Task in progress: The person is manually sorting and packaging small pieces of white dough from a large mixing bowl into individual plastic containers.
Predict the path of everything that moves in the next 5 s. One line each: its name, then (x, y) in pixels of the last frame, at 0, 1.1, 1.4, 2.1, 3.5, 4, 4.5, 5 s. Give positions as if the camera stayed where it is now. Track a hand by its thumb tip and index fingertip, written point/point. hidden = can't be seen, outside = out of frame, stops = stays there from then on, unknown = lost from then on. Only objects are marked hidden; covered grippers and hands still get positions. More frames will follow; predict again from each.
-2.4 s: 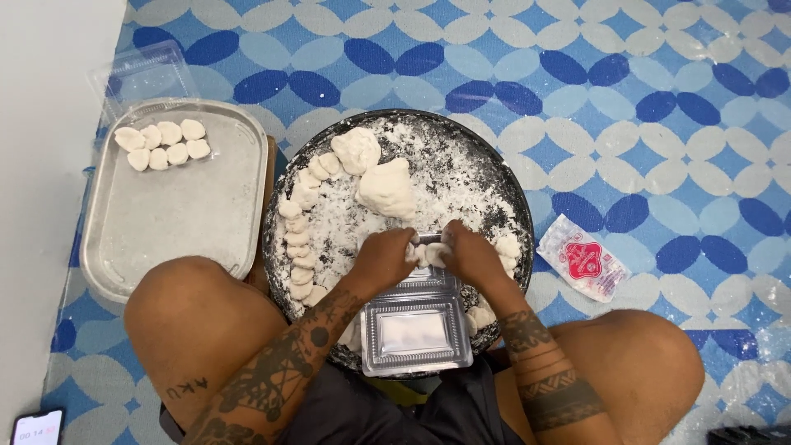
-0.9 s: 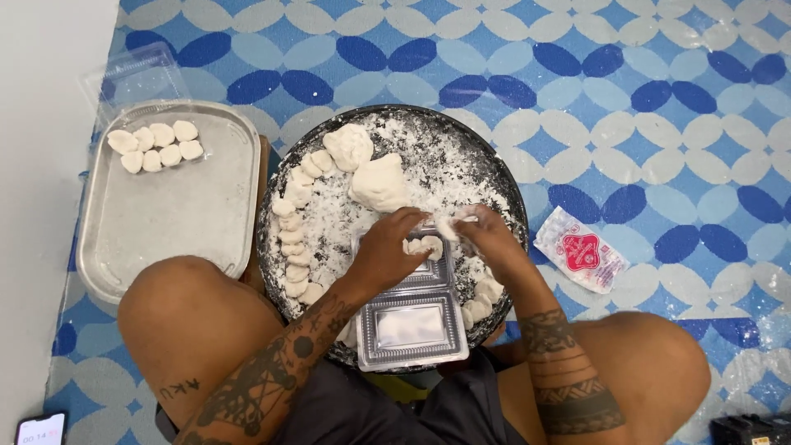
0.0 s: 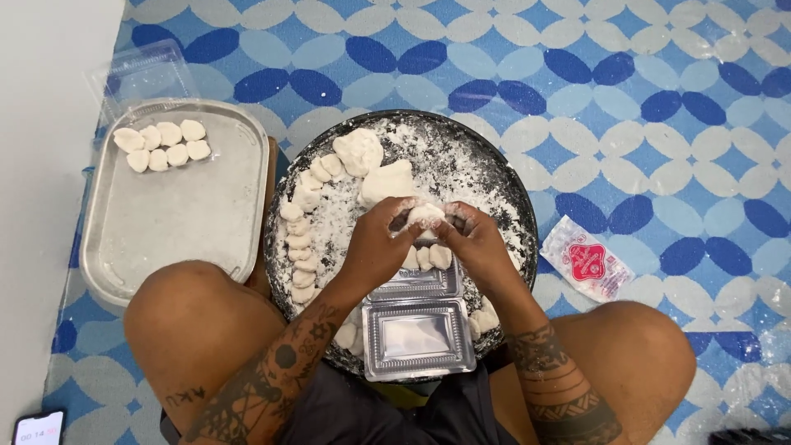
left hand: (422, 223)/(417, 204) (412, 214)/(419, 222) (426, 234)/(425, 207) (420, 227)/(419, 198) (431, 240)/(418, 197) (420, 236)/(412, 193) (420, 237)/(427, 204) (417, 226)/(417, 215)
right hand: (433, 223)/(430, 215) (434, 235)/(432, 223) (443, 228)/(439, 221) (431, 237)/(436, 204) (441, 239)/(445, 199) (439, 241)/(437, 206) (445, 239)/(442, 210) (452, 226)/(446, 215)

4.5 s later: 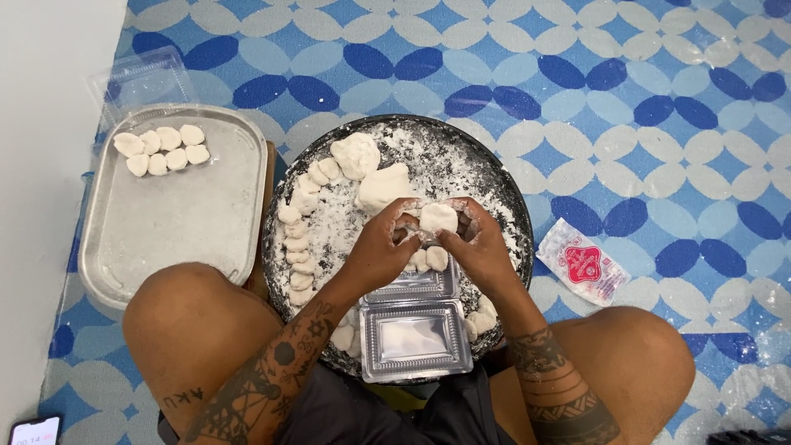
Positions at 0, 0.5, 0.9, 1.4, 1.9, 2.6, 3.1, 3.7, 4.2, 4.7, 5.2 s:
small white dough piece: (438, 219) (430, 220) (430, 223) (430, 223) (429, 226) (385, 284) stops
small white dough piece: hidden hidden hidden hidden hidden (503, 283) (503, 283) hidden hidden (495, 241) (444, 231)
left hand: (417, 238)/(423, 206) (414, 228)/(414, 217) (416, 231)/(418, 224) (416, 233)/(422, 216) (429, 244)/(423, 223) (380, 291)/(381, 276) (374, 285)/(370, 284) (399, 252)/(386, 231) (405, 251)/(393, 228) (414, 248)/(402, 227) (436, 239)/(432, 227)
right hand: (441, 241)/(438, 212) (448, 227)/(442, 217) (440, 231)/(438, 218) (433, 235)/(430, 224) (441, 234)/(434, 225) (388, 291)/(392, 276) (393, 294)/(394, 281) (503, 272)/(507, 262) (507, 260)/(507, 260) (502, 236)/(504, 235) (462, 230)/(449, 225)

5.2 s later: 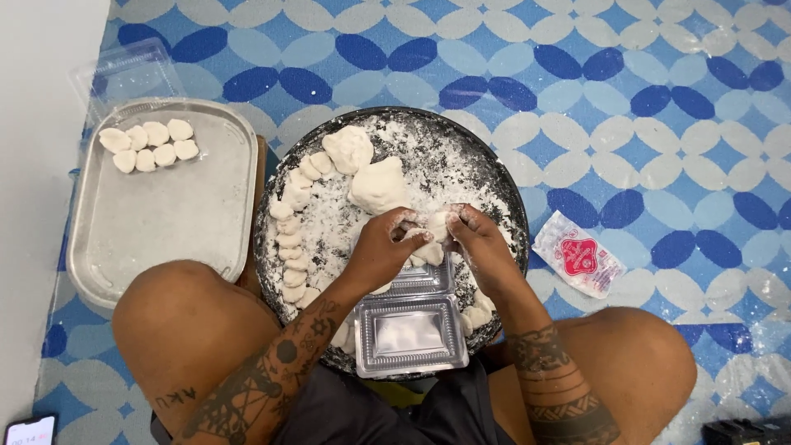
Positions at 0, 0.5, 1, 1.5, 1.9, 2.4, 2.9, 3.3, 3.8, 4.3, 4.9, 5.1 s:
small white dough piece: (435, 226) (486, 193) (421, 222) (418, 222) (428, 220) (418, 218) (416, 224) (421, 222) (419, 225) (415, 231) (397, 277) (398, 277)
small round white dough piece: (417, 229) (415, 201) (440, 176) stops
left hand: (427, 234)/(423, 222) (420, 212)/(401, 181) (415, 227)/(420, 224) (411, 225)/(411, 226) (417, 231)/(420, 211) (408, 218)/(410, 208) (401, 223)/(401, 220) (391, 218)/(402, 220) (415, 235)/(415, 222) (404, 239)/(404, 236) (387, 289)/(390, 268) (385, 284)/(392, 271)
right hand: (454, 224)/(440, 219) (483, 203)/(491, 189) (430, 239)/(426, 220) (426, 230)/(424, 228) (447, 223)/(441, 221) (424, 238)/(424, 224) (420, 235)/(424, 236) (429, 227)/(427, 219) (418, 236)/(416, 229) (414, 239)/(414, 234) (402, 285)/(411, 275) (405, 290)/(409, 283)

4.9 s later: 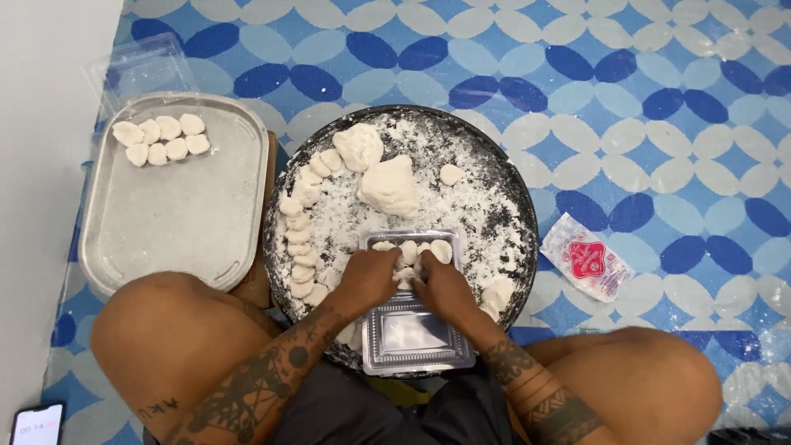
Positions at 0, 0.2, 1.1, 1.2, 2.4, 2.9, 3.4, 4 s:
small white dough piece: (498, 292) (498, 292) (494, 291) (492, 289) (471, 237) (474, 236) (433, 258) (433, 264)
lumpy white dough piece: hidden hidden hidden hidden (442, 243) (462, 196) (471, 183) (471, 183)
left hand: (394, 287)/(398, 266) (392, 282)/(399, 269) (410, 267)/(406, 245) (418, 266)/(413, 244) (448, 255)/(445, 235) (447, 233)/(433, 205) (421, 257)/(412, 265) (429, 263)/(421, 262)
right hand: (410, 283)/(419, 274) (413, 289)/(416, 281) (495, 300)/(495, 290) (495, 295)/(494, 281) (477, 243)/(477, 228) (482, 245)/(485, 227) (441, 266)/(442, 250) (446, 271)/(446, 259)

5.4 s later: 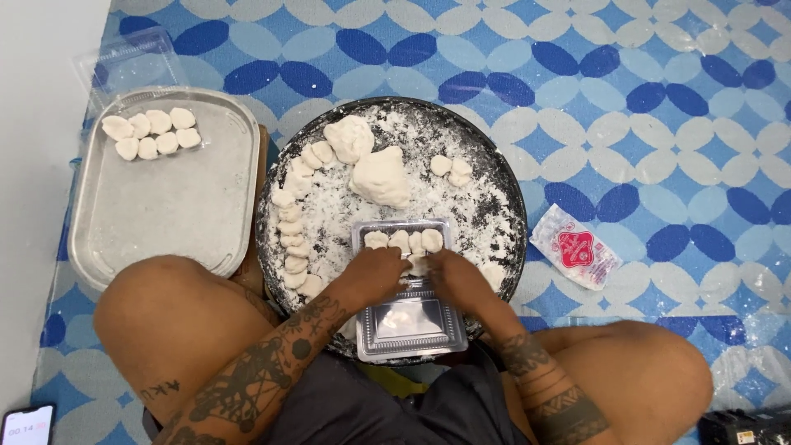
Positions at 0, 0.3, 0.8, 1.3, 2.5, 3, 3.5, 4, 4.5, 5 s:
small white dough piece: (492, 276) (491, 275) (490, 273) (439, 265) (415, 223) (421, 222) (433, 233) (430, 234) (430, 231) (425, 230)
left hand: (404, 289)/(404, 273) (406, 292)/(403, 277) (412, 293)/(408, 275) (438, 276)/(431, 263) (403, 217)/(410, 220) (408, 220)/(410, 224) (426, 250)/(423, 234) (429, 242)/(428, 232) (422, 236)/(425, 228) (403, 226)/(408, 224)
right hand: (434, 279)/(426, 268) (492, 270)/(486, 262) (489, 290)/(490, 274) (452, 276)/(449, 258) (415, 235)/(418, 212) (432, 237)/(433, 214) (443, 242)/(446, 220) (442, 241)/(437, 233) (442, 243)/(435, 232) (436, 246)/(434, 225)

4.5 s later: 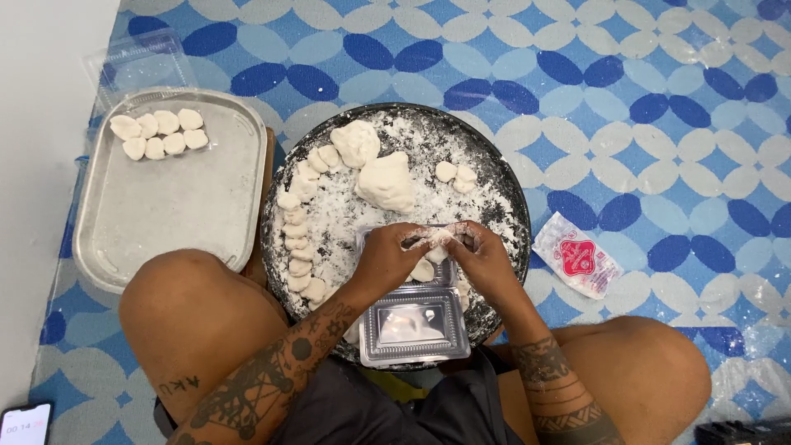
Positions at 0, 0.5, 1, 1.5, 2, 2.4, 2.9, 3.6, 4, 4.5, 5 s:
clear plastic clamshell container: (412, 292) (412, 292) (412, 292) (412, 292) (412, 292) (410, 298) (413, 319) (411, 290) stops
small white dough piece: (436, 236) (431, 235) (433, 231) (432, 267) stops
left hand: (428, 241)/(431, 233) (409, 230)/(414, 228) (419, 233)/(421, 223) (411, 282)/(413, 278) (407, 284)/(408, 284) (398, 283)/(405, 271) (401, 259)/(408, 248) (372, 253)/(361, 229) (368, 247)/(362, 222) (365, 250)/(367, 233) (370, 242)/(360, 225)
right hand: (448, 248)/(441, 237) (442, 251)/(440, 230) (444, 245)/(445, 226) (441, 274)/(440, 266) (447, 271)/(448, 275) (449, 266)/(449, 259) (475, 237)/(470, 234) (445, 259)/(452, 244) (445, 257)/(457, 241) (451, 252)/(458, 236) (451, 251)/(459, 244)

